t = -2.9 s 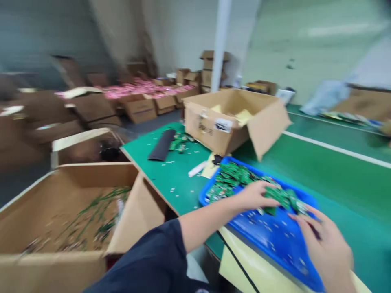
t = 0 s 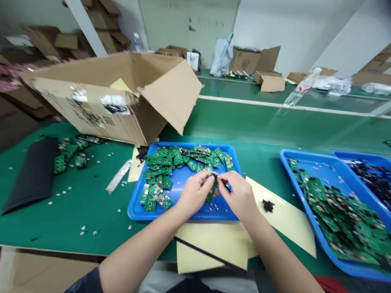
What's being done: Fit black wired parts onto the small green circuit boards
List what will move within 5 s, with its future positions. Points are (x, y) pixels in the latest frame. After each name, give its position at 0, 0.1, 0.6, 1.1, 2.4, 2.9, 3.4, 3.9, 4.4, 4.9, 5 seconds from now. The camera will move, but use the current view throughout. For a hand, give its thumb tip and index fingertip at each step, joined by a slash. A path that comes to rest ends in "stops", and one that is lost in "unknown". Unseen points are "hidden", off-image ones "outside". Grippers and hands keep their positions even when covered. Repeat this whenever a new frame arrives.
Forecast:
small green circuit board: (211, 189) (211, 191) (207, 191) (199, 199) (218, 182) (216, 181) (217, 185) (218, 183) (220, 183) (218, 179) (218, 179)
thin black strip: (225, 183) (225, 185) (226, 186) (211, 189) (221, 186) (221, 183) (221, 187) (240, 185) (237, 184) (236, 192) (236, 191)
left hand: (217, 178)/(221, 181) (217, 178)/(220, 182) (216, 177)/(214, 187) (216, 194)/(206, 205) (213, 182)/(220, 178) (215, 183)/(215, 178) (217, 187)/(219, 183) (221, 193)/(222, 177) (219, 184)/(225, 172) (220, 186)/(216, 169) (221, 187)/(216, 170)
right hand: (222, 180)/(218, 183) (221, 181)/(216, 183) (221, 183)/(216, 184) (220, 187)/(213, 190) (223, 188)/(216, 179) (225, 185)/(223, 187) (223, 188)/(223, 190) (228, 186)/(222, 185) (230, 180)/(226, 183) (224, 189)/(222, 194) (225, 189)/(223, 194)

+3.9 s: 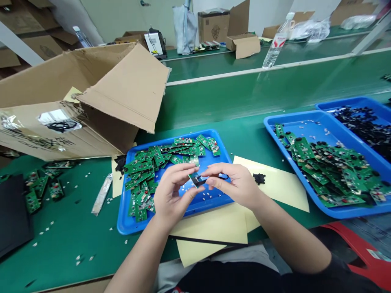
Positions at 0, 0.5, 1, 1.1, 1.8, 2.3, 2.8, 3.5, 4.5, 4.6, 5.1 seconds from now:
small green circuit board: (195, 180) (199, 178) (196, 175) (195, 175) (201, 184) (194, 185) (198, 188) (201, 178) (197, 177) (198, 177) (200, 179)
thin black strip: (219, 176) (217, 174) (217, 183) (217, 183) hidden hidden (206, 176) (223, 180) (208, 182) (210, 182) (204, 181)
left hand: (202, 189)/(197, 173) (197, 180)/(202, 165) (199, 183)/(191, 165) (199, 183)/(191, 166) (194, 178)/(203, 167) (193, 170)/(204, 170) (201, 175)/(206, 190) (203, 184)/(207, 171) (200, 180)/(198, 172) (202, 181)/(197, 171) (203, 185)/(200, 174)
right hand: (206, 181)/(201, 180) (209, 173)/(205, 177) (204, 184)/(203, 190) (205, 183)/(204, 189) (209, 176)/(206, 180) (207, 179)/(203, 183) (210, 171)/(203, 174) (242, 163)/(226, 148) (207, 182)/(202, 177) (208, 182)/(203, 177) (206, 185)/(208, 183)

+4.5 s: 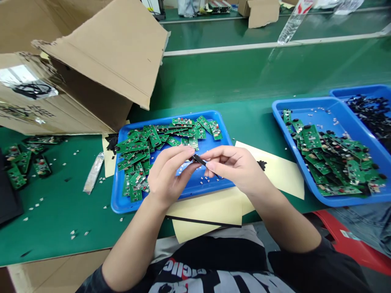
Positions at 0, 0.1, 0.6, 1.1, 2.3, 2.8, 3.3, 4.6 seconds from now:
small green circuit board: (195, 160) (196, 159) (199, 163) (200, 162) (201, 161) (282, 147) hidden hidden
thin black strip: (208, 166) (209, 166) (203, 164) (216, 162) hidden hidden hidden hidden
left hand: (198, 163)/(197, 154) (200, 164)/(196, 153) (201, 168)/(199, 156) (204, 173)/(200, 153) (199, 164)/(202, 157) (296, 132)/(287, 127) (361, 129)/(358, 123) (177, 153)/(178, 150)
right hand: (206, 166)/(200, 160) (207, 166)/(202, 160) (205, 169)/(207, 167) (205, 166)/(204, 168) (215, 149)/(207, 151) unknown

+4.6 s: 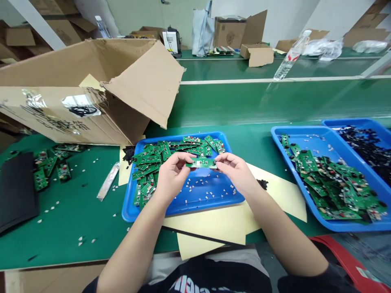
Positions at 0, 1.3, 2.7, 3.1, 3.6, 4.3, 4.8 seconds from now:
small green circuit board: (201, 163) (198, 169) (203, 176) (205, 179) stops
left hand: (190, 166)/(191, 164) (208, 171)/(203, 176) (207, 168)/(208, 161) (209, 171)/(214, 167) (208, 169)/(214, 168) (209, 168)/(216, 169) (209, 166)/(212, 174)
right hand: (214, 164)/(216, 162) (209, 173)/(207, 166) (215, 169)/(207, 165) (214, 170)/(211, 175) stops

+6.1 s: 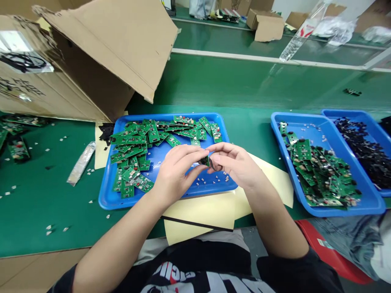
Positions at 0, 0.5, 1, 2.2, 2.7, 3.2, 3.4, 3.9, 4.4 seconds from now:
small green circuit board: (205, 160) (201, 159) (202, 158) (198, 162) (197, 162) (202, 170) (201, 171) (202, 160) (206, 157)
thin black strip: (211, 162) (213, 164) (207, 160) (223, 171) (208, 162) (220, 165) (210, 170) (206, 161) (216, 161)
left hand: (206, 166)/(211, 157) (197, 164)/(208, 159) (202, 163)/(203, 155) (193, 159)/(199, 160) (191, 161)/(199, 163) (201, 168)/(204, 172) (211, 178)/(202, 172) (206, 167)/(203, 147) (207, 166)/(212, 151)
right hand: (212, 156)/(208, 152) (210, 160)/(204, 158) (207, 165)/(204, 156) (209, 167)/(208, 173) (212, 163)/(213, 168) (209, 164)/(209, 168) (208, 167)/(207, 171) (207, 164)/(199, 160) (213, 161)/(207, 164)

